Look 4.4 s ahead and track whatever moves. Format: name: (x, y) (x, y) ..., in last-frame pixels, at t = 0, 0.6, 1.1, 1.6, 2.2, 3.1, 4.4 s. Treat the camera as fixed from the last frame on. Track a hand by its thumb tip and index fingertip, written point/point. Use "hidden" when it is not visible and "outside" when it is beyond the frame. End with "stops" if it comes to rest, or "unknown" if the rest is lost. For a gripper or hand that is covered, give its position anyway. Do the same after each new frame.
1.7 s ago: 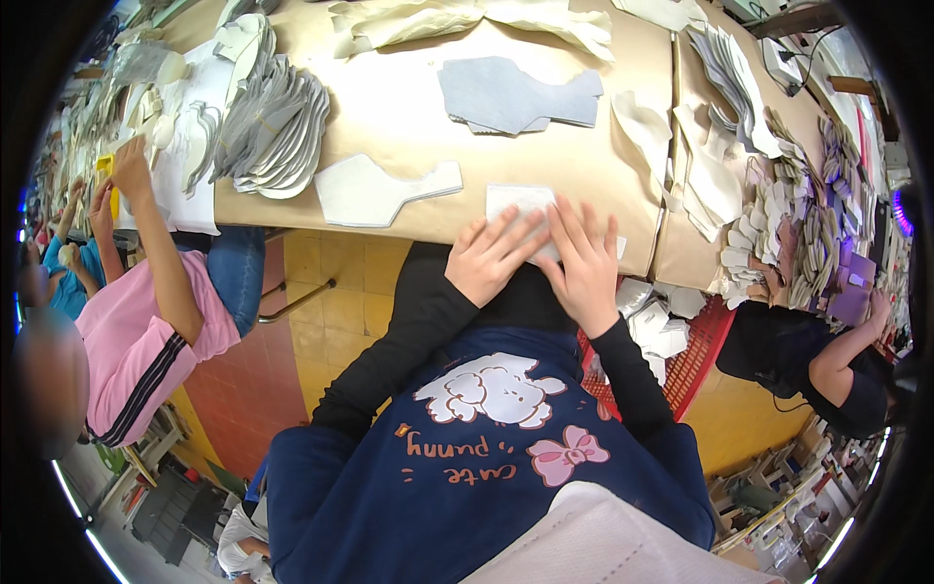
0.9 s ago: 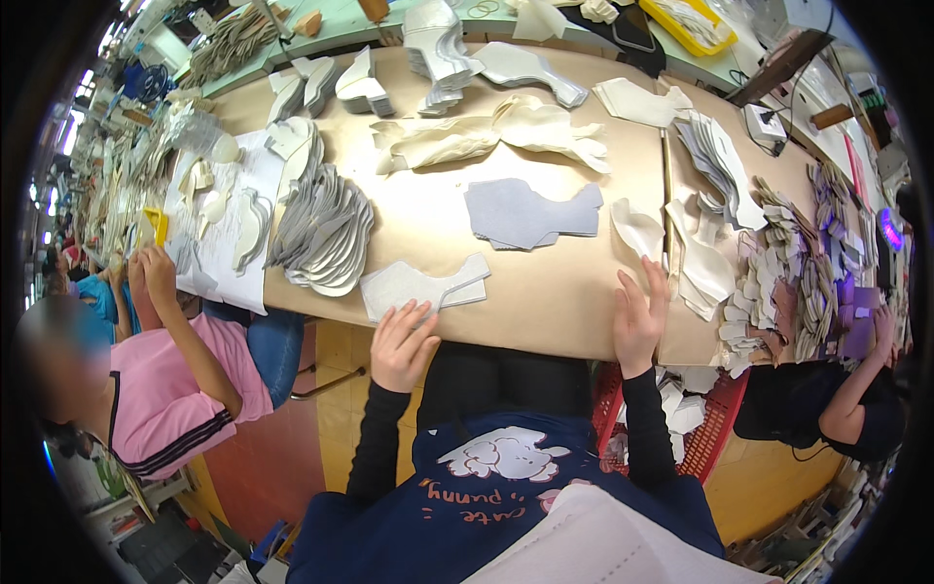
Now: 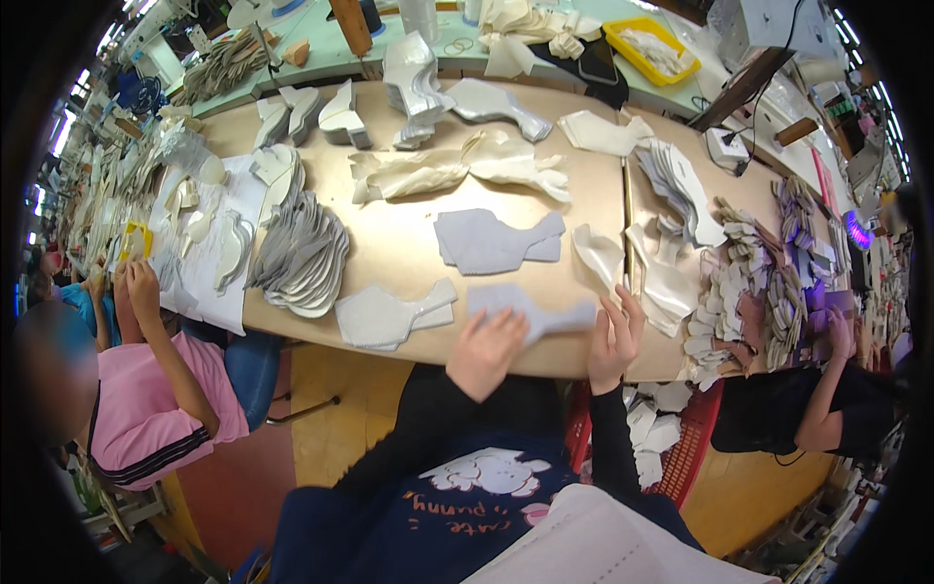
white fabric backing piece: hidden (506, 160) (549, 141) (546, 280) (496, 361) (529, 343) (511, 326)
left hand: (513, 339)/(522, 317) (495, 301)/(500, 280) (470, 201)/(488, 188) (509, 227)/(518, 210) (467, 349)/(462, 343) (466, 335)/(464, 326) (464, 328)/(463, 322)
right hand: (600, 307)/(603, 292) (510, 148)/(510, 137) (564, 114)/(555, 111) (562, 241)/(554, 209) (510, 363)/(500, 344) (529, 338)/(525, 324) (508, 325)/(507, 309)

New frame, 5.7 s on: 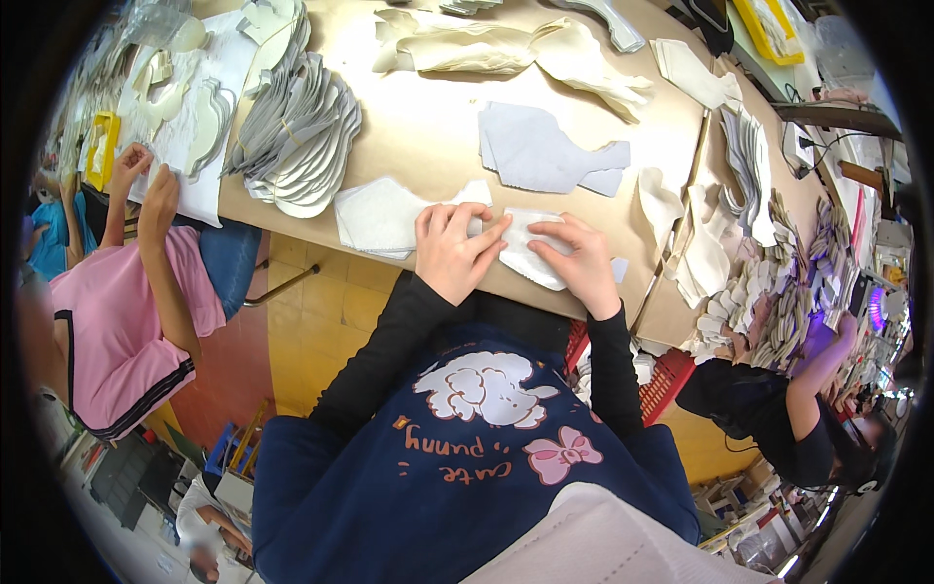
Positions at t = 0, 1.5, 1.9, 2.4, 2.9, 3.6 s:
white fabric backing piece: (537, 245) (509, 229) (502, 230) (503, 230) (514, 230) (401, 188)
left hand: (503, 245)/(507, 219) (538, 265)/(555, 231) (533, 263)/(552, 230) (533, 265)/(550, 229) (546, 299)/(566, 246) (413, 247)/(419, 223)
right hand: (535, 245)/(535, 226) (609, 272)/(618, 246) (608, 272)/(621, 245) (587, 274)/(618, 242) (590, 284)/(618, 254) (570, 218)/(578, 190)

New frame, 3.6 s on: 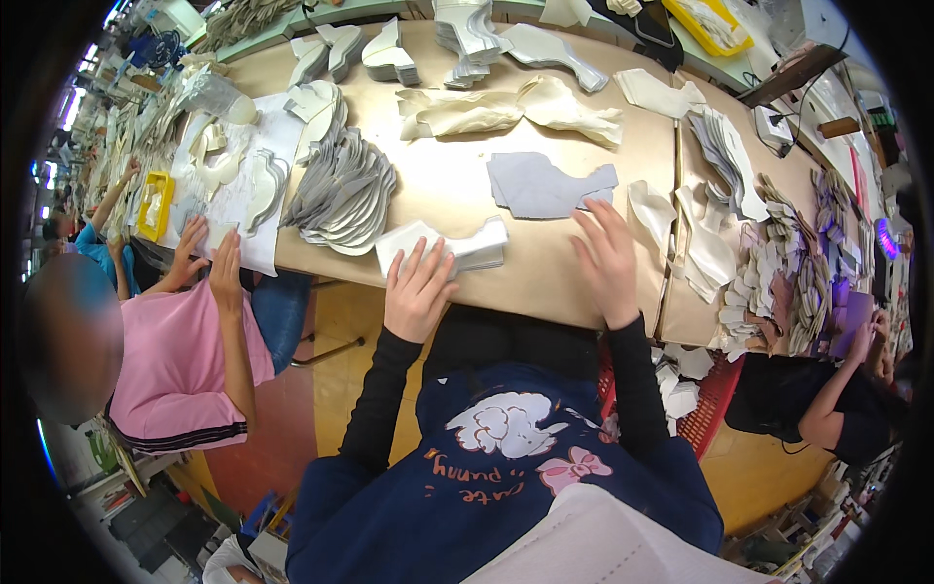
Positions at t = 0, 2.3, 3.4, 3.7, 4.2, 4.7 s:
grey fabric shoe panel: (541, 185) (562, 288) stops
white fabric backing piece: hidden (558, 108) (556, 107) (589, 117) (611, 226) (556, 312)
left hand: (447, 283)/(450, 261) (533, 310)/(543, 283) (528, 138)/(541, 121) (530, 139)/(549, 124) (609, 243)/(601, 172) (530, 281)/(559, 289)
right hand: (577, 241)/(578, 214) (565, 106)/(569, 111) (562, 111)/(563, 117) (625, 101)/(626, 102) (624, 256)/(632, 243) (554, 311)/(552, 294)

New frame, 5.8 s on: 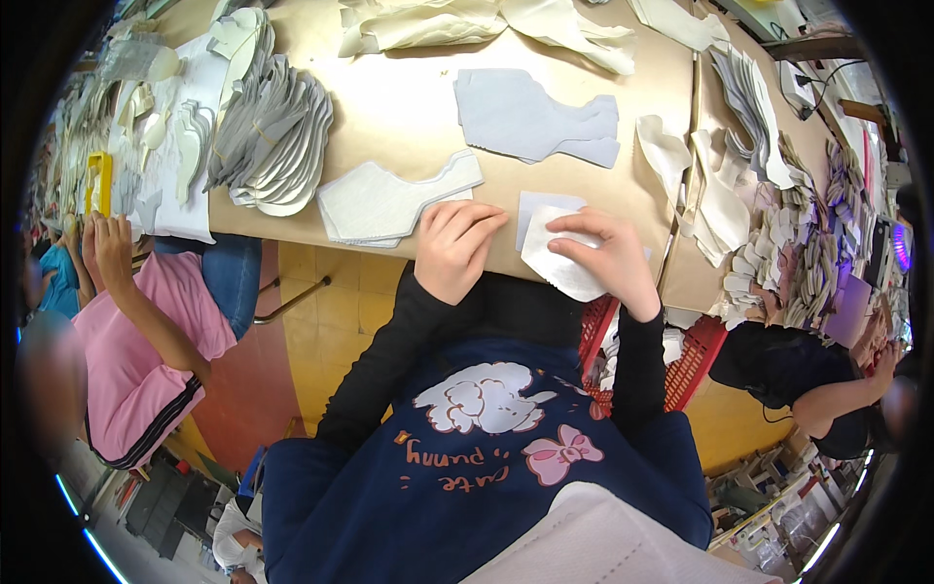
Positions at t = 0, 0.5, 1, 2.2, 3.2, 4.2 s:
white fabric backing piece: (560, 253) (555, 239) (554, 239) (557, 238) (562, 234) (571, 236)
left hand: (488, 231)/(500, 216) (489, 231)/(502, 216) (498, 232)/(505, 214) (515, 238)/(518, 213) (508, 234)/(517, 203) (559, 265)/(571, 223)
right hand: (554, 246)/(552, 228) (547, 237)/(542, 220) (547, 236)/(543, 219) (545, 236)/(541, 220) (594, 255)/(589, 241) (632, 263)/(636, 242)

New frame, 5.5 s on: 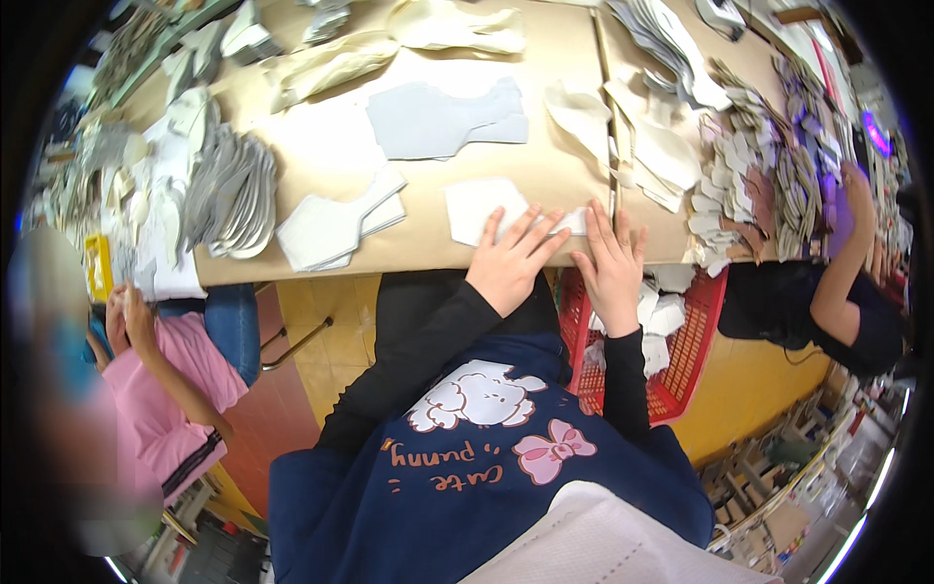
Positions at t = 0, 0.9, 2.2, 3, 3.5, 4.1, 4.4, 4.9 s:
white fabric backing piece: (502, 212) (338, 221) (313, 222) stops
grey fabric shoe panel: (435, 118) (435, 118) (435, 118) (437, 117) (453, 118) (485, 217) (485, 217) hidden
white fabric backing piece: hidden hidden (545, 172) (536, 227) (612, 235) (543, 246) (486, 222) (486, 223)
left hand: (529, 256)/(565, 226) (364, 255)/(347, 223) (468, 66)/(474, 42) (439, 149)/(444, 122) (433, 152)/(439, 125) (445, 232)/(440, 215) (447, 231)/(440, 214) (447, 233)/(437, 208)
right hand: (573, 253)/(591, 208) (576, 179)/(575, 148) (567, 217)/(564, 209) (552, 217)/(547, 204) (633, 224)/(635, 210) (540, 237)/(530, 224) (484, 224)/(474, 212) (482, 223)/(474, 212)

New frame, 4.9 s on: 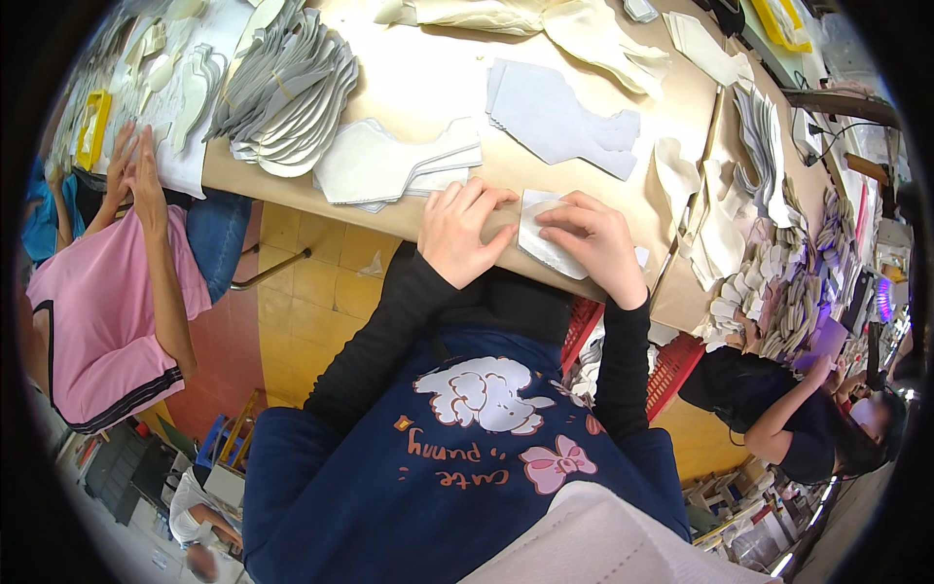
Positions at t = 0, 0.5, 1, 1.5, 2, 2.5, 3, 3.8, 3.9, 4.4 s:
white fabric backing piece: (552, 235) (551, 234) (550, 235) (551, 234) (557, 232) (562, 232) (573, 228) (568, 229) (568, 229) (551, 222)
left hand: (508, 228)/(510, 200) (507, 225)/(502, 211) (514, 233)/(502, 225) (515, 233)/(523, 198) (513, 231)/(523, 199) (508, 228)/(519, 197) (570, 265)/(588, 226) (566, 263)/(586, 223) (565, 262)/(585, 223) (612, 265)/(633, 245)
right hand: (548, 233)/(544, 219) (547, 234)/(543, 219) (545, 232)/(541, 217) (545, 232)/(539, 209) (576, 245)/(571, 229) (606, 255)/(605, 245) (623, 260)/(630, 238) (628, 257)/(639, 240) (629, 259)/(642, 243) (624, 279)/(638, 261)

